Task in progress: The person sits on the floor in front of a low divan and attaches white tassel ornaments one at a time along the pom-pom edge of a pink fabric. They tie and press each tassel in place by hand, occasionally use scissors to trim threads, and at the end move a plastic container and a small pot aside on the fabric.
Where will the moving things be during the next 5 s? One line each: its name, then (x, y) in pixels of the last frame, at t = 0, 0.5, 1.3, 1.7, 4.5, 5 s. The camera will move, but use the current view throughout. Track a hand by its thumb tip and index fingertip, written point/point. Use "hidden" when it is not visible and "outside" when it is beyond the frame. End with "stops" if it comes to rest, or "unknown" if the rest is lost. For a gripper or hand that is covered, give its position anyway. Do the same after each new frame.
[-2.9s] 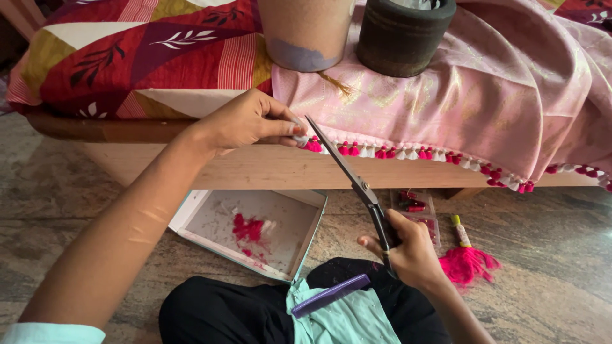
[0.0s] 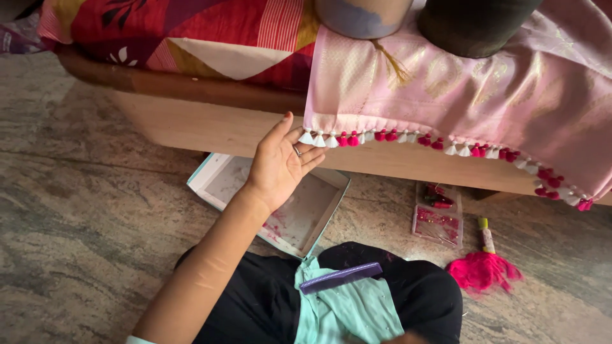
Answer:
black-handled scissors: hidden (417, 195) (421, 180) (418, 175) hidden hidden
plastic container with pink lid: (363, 13) (363, 13) (363, 13) (363, 13) outside outside
left hand: (285, 117)/(320, 125) (316, 128)/(320, 125) (323, 138)/(322, 128) (323, 137)/(325, 126) (347, 61)/outside (328, 25)/outside
right hand: outside/(399, 314) (444, 232)/(444, 229) (476, 199)/(456, 206) (443, 208)/(448, 203) (469, 279)/(525, 262) (446, 53)/(491, 30)

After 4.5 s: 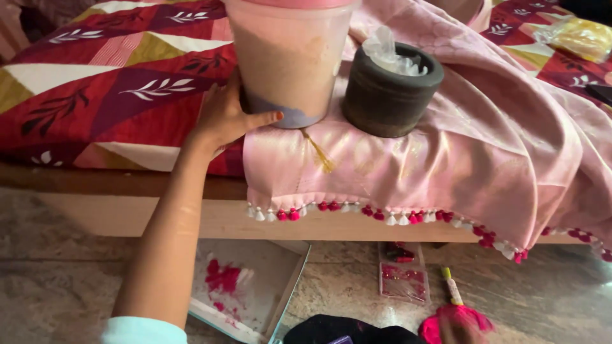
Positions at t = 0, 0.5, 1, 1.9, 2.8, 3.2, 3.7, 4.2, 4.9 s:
plastic container with pink lid: (290, 57) (287, 51) (290, 46) (327, 55) (350, 63) stops
small black pot: (390, 91) (380, 88) (414, 94) (431, 94) (421, 94) (418, 96) (417, 97) (381, 79) (348, 86)
pink fabric with tassel edge: (449, 148) (449, 148) (449, 148) (449, 148) (423, 149) (412, 148) (407, 154) (390, 144) (390, 148)
left hand: (281, 121)/(246, 63) (259, 94)/(252, 58) (261, 97)/(257, 60) (291, 119)/(281, 105) (276, 90)/(249, 99) (268, 89)/(257, 90) (267, 83)/(261, 88) (224, 58)/(221, 61) (176, 64)/(175, 50)
right hand: (408, 316)/(448, 295) (365, 110)/(398, 90) (400, 99)/(436, 90) (408, 57)/(419, 84) (381, 104)/(426, 87) (384, 101)/(424, 82) (380, 107)/(421, 89) (343, 82)/(390, 71) (296, 85)/(343, 64)

